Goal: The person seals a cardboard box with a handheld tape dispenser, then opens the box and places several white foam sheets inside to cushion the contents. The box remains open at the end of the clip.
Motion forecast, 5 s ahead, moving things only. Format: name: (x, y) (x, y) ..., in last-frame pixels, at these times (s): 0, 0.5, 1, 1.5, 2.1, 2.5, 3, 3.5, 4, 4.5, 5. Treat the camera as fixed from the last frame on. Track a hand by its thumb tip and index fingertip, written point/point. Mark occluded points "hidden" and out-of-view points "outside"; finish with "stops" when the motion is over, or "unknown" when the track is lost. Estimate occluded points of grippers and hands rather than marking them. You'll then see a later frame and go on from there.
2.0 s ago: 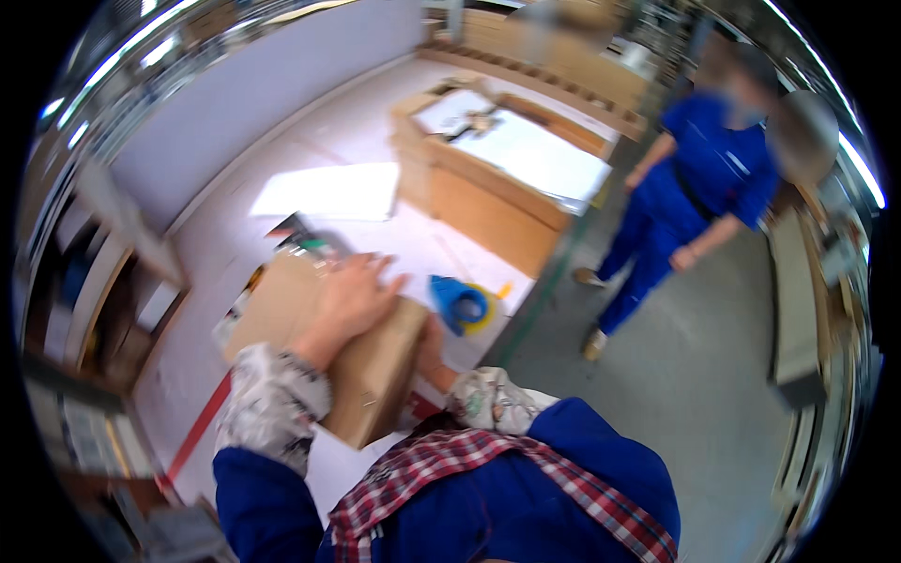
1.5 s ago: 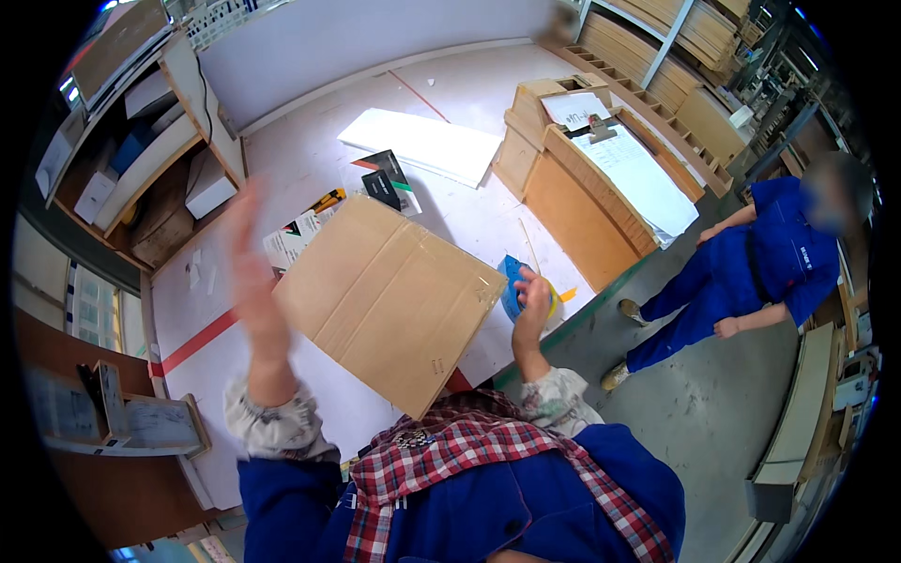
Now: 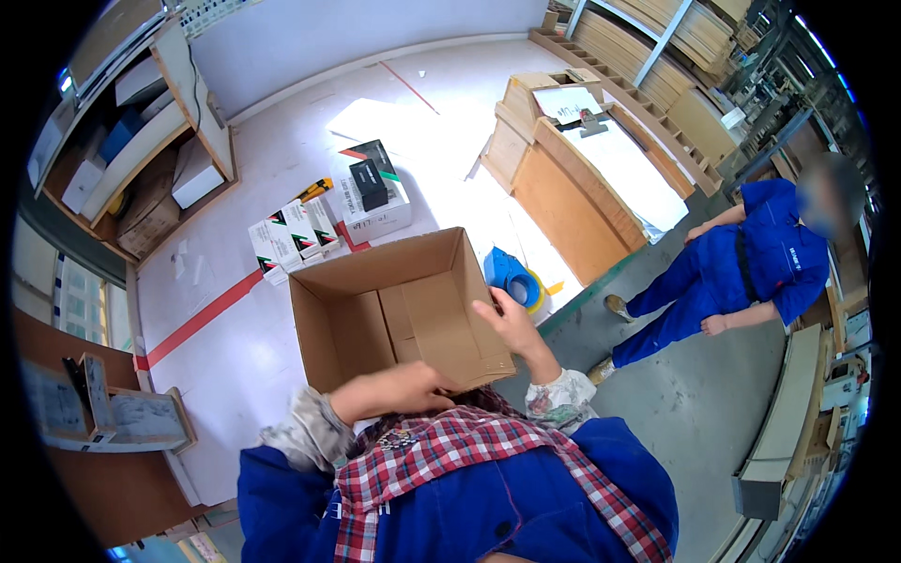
brown cardboard box: (398, 318) (411, 323) (415, 324) (400, 319) (393, 313) (393, 313) (393, 313) (393, 313) (393, 313) (372, 309) (367, 311)
large white product box with green stripe: (369, 194) (369, 194) (369, 194) (369, 194) (366, 194) (371, 183) (372, 133) (335, 299) (347, 331) (351, 331) (337, 333)
small black box: (369, 183) (385, 168) (441, 181) (440, 201) stops
left hand: (447, 400)/(455, 387) (389, 185)/(363, 163) (441, 186)/(435, 163) (419, 186)/(380, 164) (335, 189)/(362, 203) (334, 172)/(366, 183) (338, 140)/(348, 150) (304, 353)/(296, 319) (286, 365)/(271, 352) (322, 386)/(308, 348) (315, 390)/(311, 365)
right hand: (479, 303)/(482, 292) (471, 320)/(471, 291) (465, 324)/(464, 297) (469, 320)/(471, 290) (400, 196)/(402, 208) (387, 201)/(392, 206) (422, 142)/(415, 151) (396, 289)/(406, 258) (379, 317)/(379, 317) (382, 342)/(375, 322) (367, 311)/(378, 307)

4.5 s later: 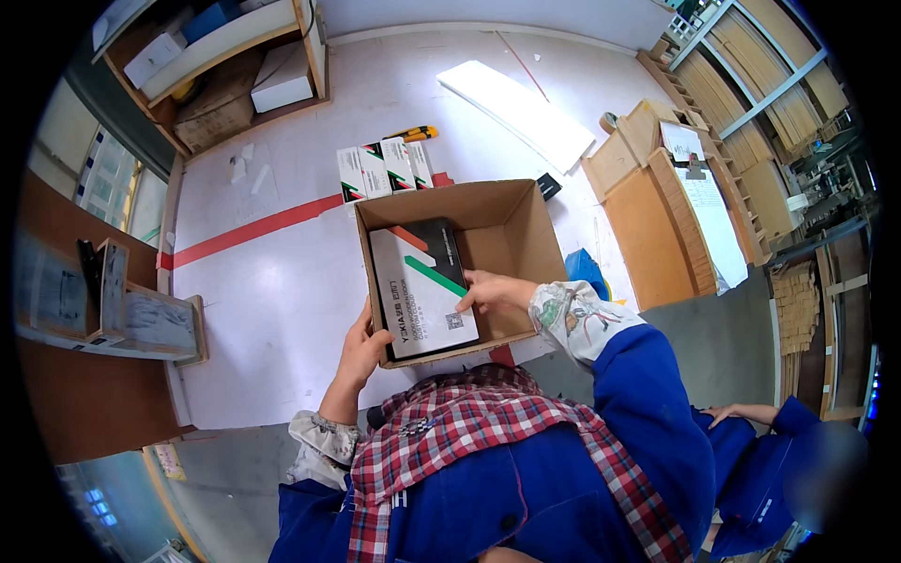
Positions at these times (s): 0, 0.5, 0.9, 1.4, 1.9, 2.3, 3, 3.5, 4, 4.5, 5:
brown cardboard box: (462, 272) (454, 273) (457, 272) (452, 274) (454, 277) (454, 270) (453, 278) (442, 290) (435, 299) (465, 293) (465, 293)
small black box: (548, 186) (548, 186) (536, 191) (536, 207) (518, 211) (462, 234) (465, 231) (465, 231) (465, 231) (465, 231) hidden
stack of white foam sheets: (518, 114) (518, 114) (518, 114) (518, 114) (518, 114) (518, 114) (516, 113) (510, 124) (505, 128) (469, 154) (498, 200)
left hand: (388, 337)/(380, 294) (377, 339)/(375, 311) (372, 335)/(372, 310) (367, 338)/(366, 317) (369, 337)/(369, 318) (373, 333)/(372, 309) (366, 341)/(342, 307) (378, 366)/(348, 336) (374, 371)/(362, 349) (367, 223)/(308, 201) (304, 175)/(318, 165)
right hand: (456, 308)/(448, 285) (465, 273)/(469, 272) (528, 205)/(555, 172) (521, 209)/(537, 181) (521, 233)/(546, 161) (476, 245)/(459, 212) (553, 154)/(557, 149) (551, 160)/(582, 166) (538, 161)/(549, 164) (615, 210)/(598, 201) (651, 284)/(634, 254)

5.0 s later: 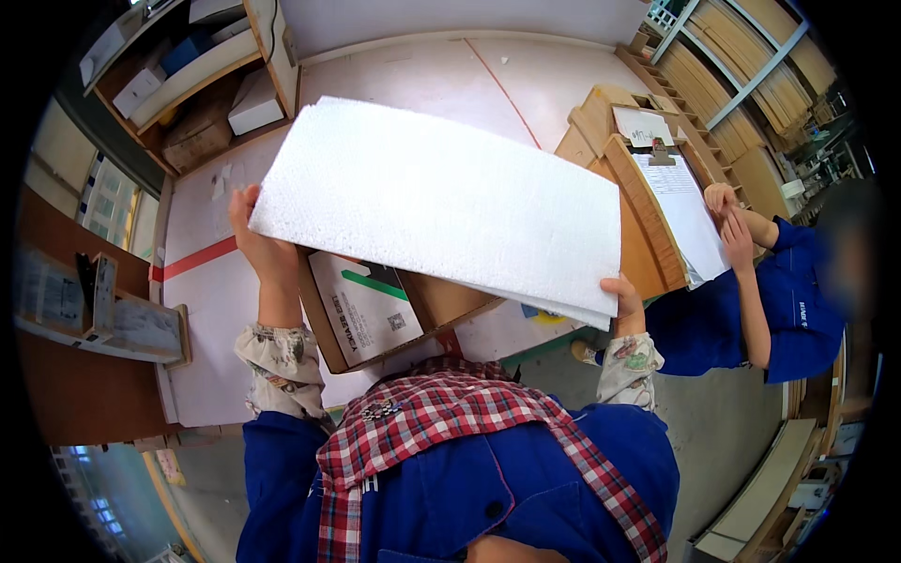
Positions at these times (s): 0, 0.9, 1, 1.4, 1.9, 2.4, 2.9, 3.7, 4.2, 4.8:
stack of white foam sheets: (443, 204) (476, 234) (481, 217) (486, 158) (493, 143) (456, 149) (501, 165) (507, 157) (492, 189) (493, 193)
broken white foam pieces: hidden hidden hidden hidden hidden hidden hidden (367, 215) (376, 223) (413, 222)
left hand: (242, 196)/(255, 186) (333, 241)/(334, 225) (336, 230)/(337, 215) (347, 203)/(352, 192) (368, 229)/(360, 212) (394, 238)/(381, 219) (379, 243)/(379, 225) (343, 232)/(360, 221) (334, 228)/(352, 220) (366, 228)/(385, 218)
right hand: (605, 280)/(591, 250) (632, 278)/(620, 240) (657, 258)/(639, 225) (616, 186)/(581, 155) (486, 208)/(494, 176) (442, 249)/(440, 221) (530, 199)/(519, 183) (524, 205)/(507, 189) (517, 219)/(511, 212) (453, 259)/(458, 239)

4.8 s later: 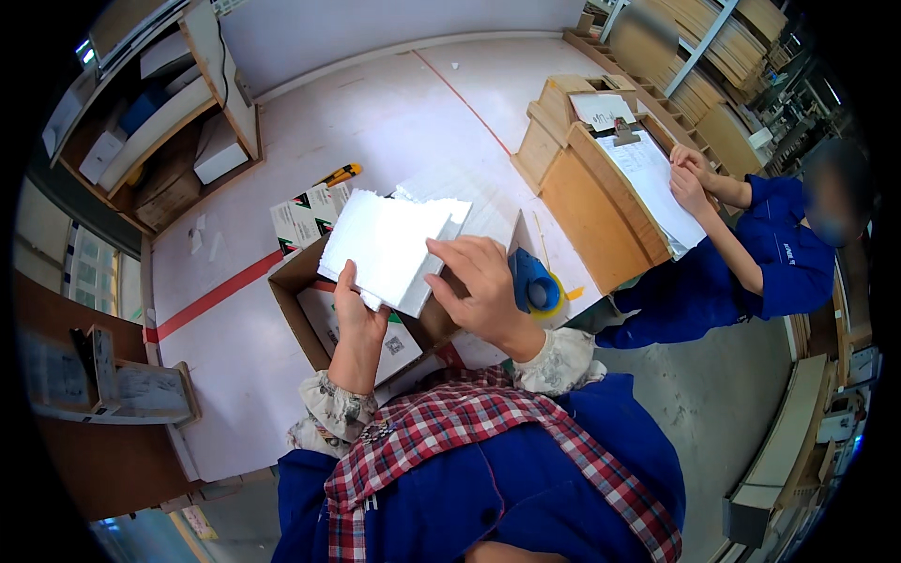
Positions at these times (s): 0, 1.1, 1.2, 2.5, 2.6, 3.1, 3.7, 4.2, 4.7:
broken white foam pieces: (391, 248) (363, 291) (370, 288) (433, 291) (431, 291) (429, 295) (433, 303) stops
small white foam strip: hidden (498, 254) (498, 255) (499, 282) (496, 284) (481, 292) (483, 295) (488, 294) (493, 291)
left hand: (348, 260)/(365, 247) (326, 289)/(332, 289) (336, 288)/(341, 288) (409, 289)/(393, 258) (399, 279)/(391, 263) (394, 270)/(395, 265) (403, 277)/(403, 264) (406, 282)/(408, 274) (411, 283)/(411, 275)
right hand: (436, 279)/(438, 260) (483, 263)/(495, 238) (483, 264)/(495, 239) (501, 301)/(510, 277) (498, 304)/(508, 280) (485, 310)/(493, 287) (486, 310)/(494, 289) (490, 312)/(498, 290) (500, 309)/(508, 287)

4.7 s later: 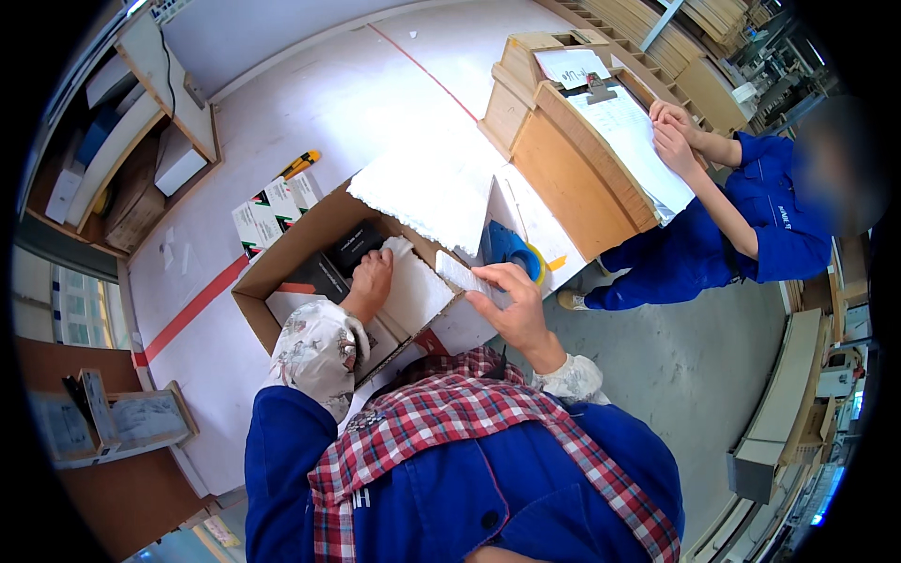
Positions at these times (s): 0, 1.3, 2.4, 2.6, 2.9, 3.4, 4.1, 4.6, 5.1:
broken white foam pieces: (410, 290) (411, 289) (412, 289) (411, 289) (416, 288) (392, 284) (399, 275) (407, 301) (407, 301)
small white foam strip: (463, 277) (466, 276) (471, 277) (474, 273) (472, 274) (464, 275) (472, 274) (415, 259) (394, 262)
left hand: (383, 269)/(382, 260) (396, 323)/(405, 276) (387, 291)/(384, 265) (384, 289)/(381, 269) (391, 297)/(392, 278) (388, 299)/(391, 267) (412, 317)/(411, 298) (398, 251)/(404, 240) (374, 268)/(375, 261)
right hand: (473, 296)/(480, 272) (475, 297)/(481, 273) (480, 296)/(488, 274) (482, 298)/(492, 275) (480, 295)/(487, 273) (468, 297)/(478, 278) (479, 294)/(490, 275) (430, 280)/(434, 243) (443, 298)/(442, 290)

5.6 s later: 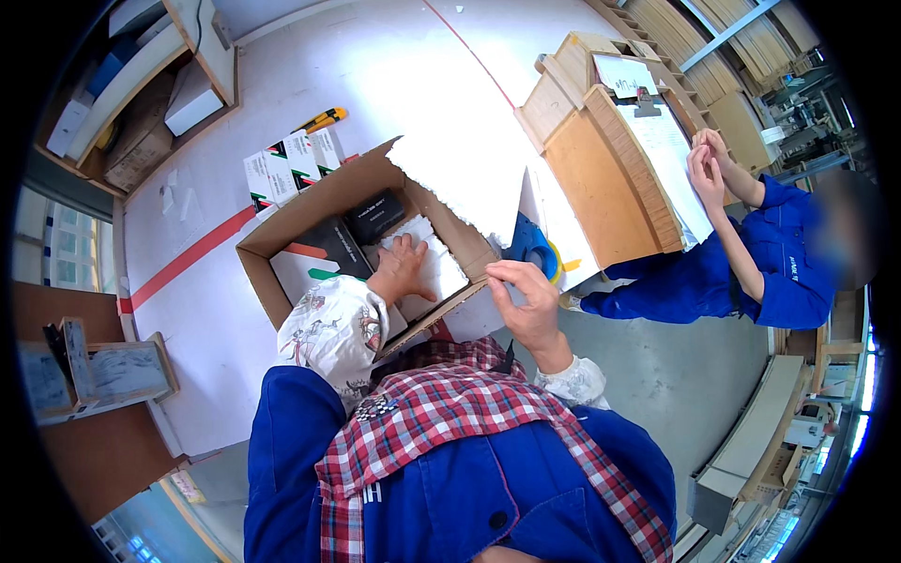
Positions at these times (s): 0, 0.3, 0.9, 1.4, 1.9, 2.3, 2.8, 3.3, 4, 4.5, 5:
stack of white foam sheets: (462, 172) (462, 172) (463, 168) (443, 152) (473, 182) (465, 190) (471, 178) (532, 180) (511, 200) stops
broken white foam pieces: (429, 267) (429, 264) (434, 268) (444, 314) (444, 314) (444, 314) (444, 314) (444, 314) hidden hidden hidden
square white foam piece: hidden hidden hidden hidden hidden hidden hidden (356, 223) (400, 249) (408, 250) (400, 248)
left hand: (429, 299)/(420, 250) (443, 301)/(422, 252) (441, 267)/(415, 243) (409, 193)/(404, 188) (369, 235)/(364, 215) (387, 224)/(380, 205) (388, 228)/(385, 209) (331, 232)/(341, 226) (389, 258)/(395, 258) (379, 247)/(393, 256) (363, 226)/(349, 225)
right hand: (496, 279)/(497, 271) (512, 269)/(512, 260) (526, 200)/(515, 204) (495, 197)/(487, 181) (547, 210)/(560, 177) (515, 248)/(524, 215) (519, 235)/(524, 199) (544, 196)/(537, 192) (426, 316)/(405, 280) (438, 289)/(401, 272) (446, 284)/(405, 251)

